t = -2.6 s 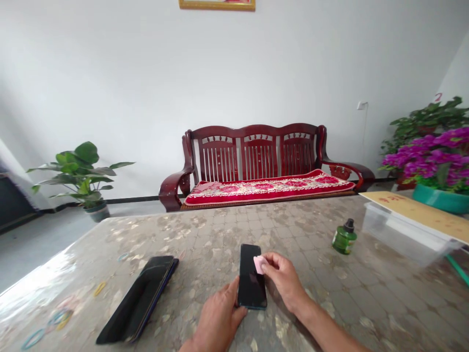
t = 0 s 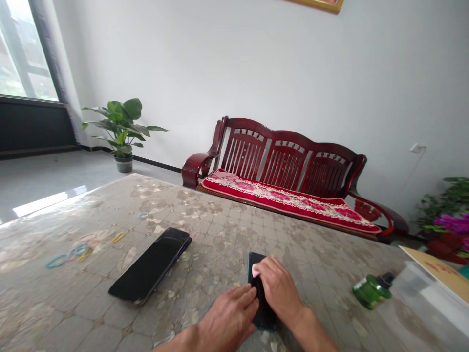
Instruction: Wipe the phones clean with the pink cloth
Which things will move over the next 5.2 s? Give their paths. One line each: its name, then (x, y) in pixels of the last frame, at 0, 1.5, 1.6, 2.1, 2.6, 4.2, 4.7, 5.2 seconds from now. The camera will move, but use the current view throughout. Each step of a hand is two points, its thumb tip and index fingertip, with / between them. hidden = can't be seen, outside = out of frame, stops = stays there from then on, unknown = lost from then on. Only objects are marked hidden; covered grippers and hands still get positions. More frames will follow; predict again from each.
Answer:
small pink cloth: (256, 270) (254, 262) (254, 269) (259, 266) (264, 262) (252, 268) (258, 276) (260, 293)
left hand: (257, 329)/(262, 309) (257, 326)/(261, 308) (257, 327)/(260, 308) (255, 326)/(260, 309) (255, 325)/(260, 309) (256, 321)/(254, 324) stops
right hand: (265, 271)/(255, 275) (261, 264)/(253, 270) (261, 271)/(254, 277) (266, 268)/(258, 274) (271, 265)/(261, 269) (260, 270)/(252, 275) (266, 273)/(257, 280) (269, 294)/(260, 300)

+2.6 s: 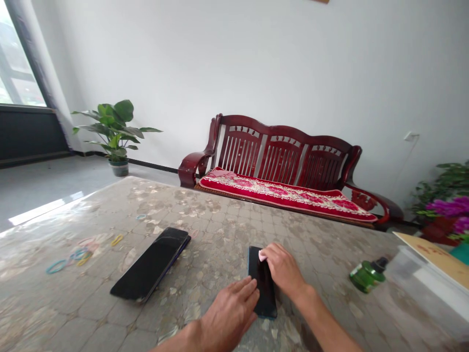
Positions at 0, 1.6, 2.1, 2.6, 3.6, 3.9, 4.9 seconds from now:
small pink cloth: (262, 255) (251, 261) (257, 268) (260, 284) (280, 260) (282, 258) (272, 269)
left hand: (256, 314)/(260, 299) (257, 310)/(255, 313) (256, 309)/(255, 313) (256, 308)/(255, 313) (243, 267)/(278, 269) (238, 276)/(260, 258) (239, 295)/(242, 268)
right hand: (270, 257)/(261, 262) (259, 262)/(251, 268) (265, 265)/(257, 272) (268, 285)/(259, 290) (280, 260)/(276, 259) (281, 258)/(278, 256) (275, 272)/(272, 276)

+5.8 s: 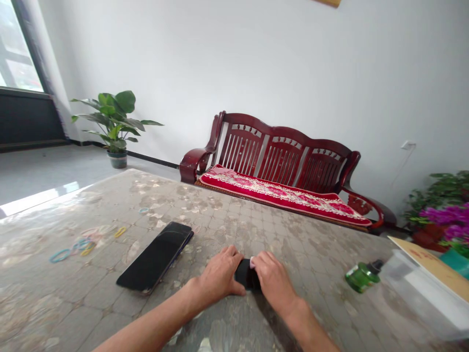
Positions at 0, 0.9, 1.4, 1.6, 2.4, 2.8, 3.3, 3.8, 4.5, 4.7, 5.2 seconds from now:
small pink cloth: (253, 263) (274, 270) (279, 274) (276, 296) (260, 273) (250, 264) (261, 270) (276, 274) (267, 281) (249, 284) (260, 281)
left hand: (242, 294)/(243, 267) (241, 289)/(243, 265) (242, 287)/(242, 266) stops
right hand: (260, 264)/(253, 271) (283, 272)/(275, 278) (287, 280)/(278, 283) (286, 296)/(276, 303) (268, 275)/(261, 279) (258, 267)/(252, 271) (268, 273)/(260, 277) (283, 276)/(274, 280) (274, 284)/(265, 289) (257, 285)/(251, 292) (268, 284)/(260, 289)

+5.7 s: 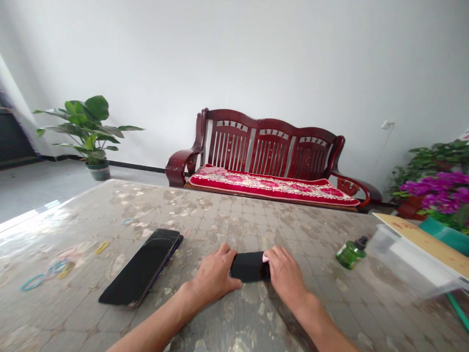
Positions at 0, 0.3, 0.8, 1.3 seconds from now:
small pink cloth: (265, 258) (248, 265) (265, 256) (270, 248)
left hand: (236, 282)/(237, 261) (236, 282)/(236, 261) (237, 282)/(236, 258) (233, 276)/(235, 251)
right hand: (272, 259)/(264, 263) (256, 265)/(250, 270) (271, 258)/(263, 260) (272, 250)/(268, 249)

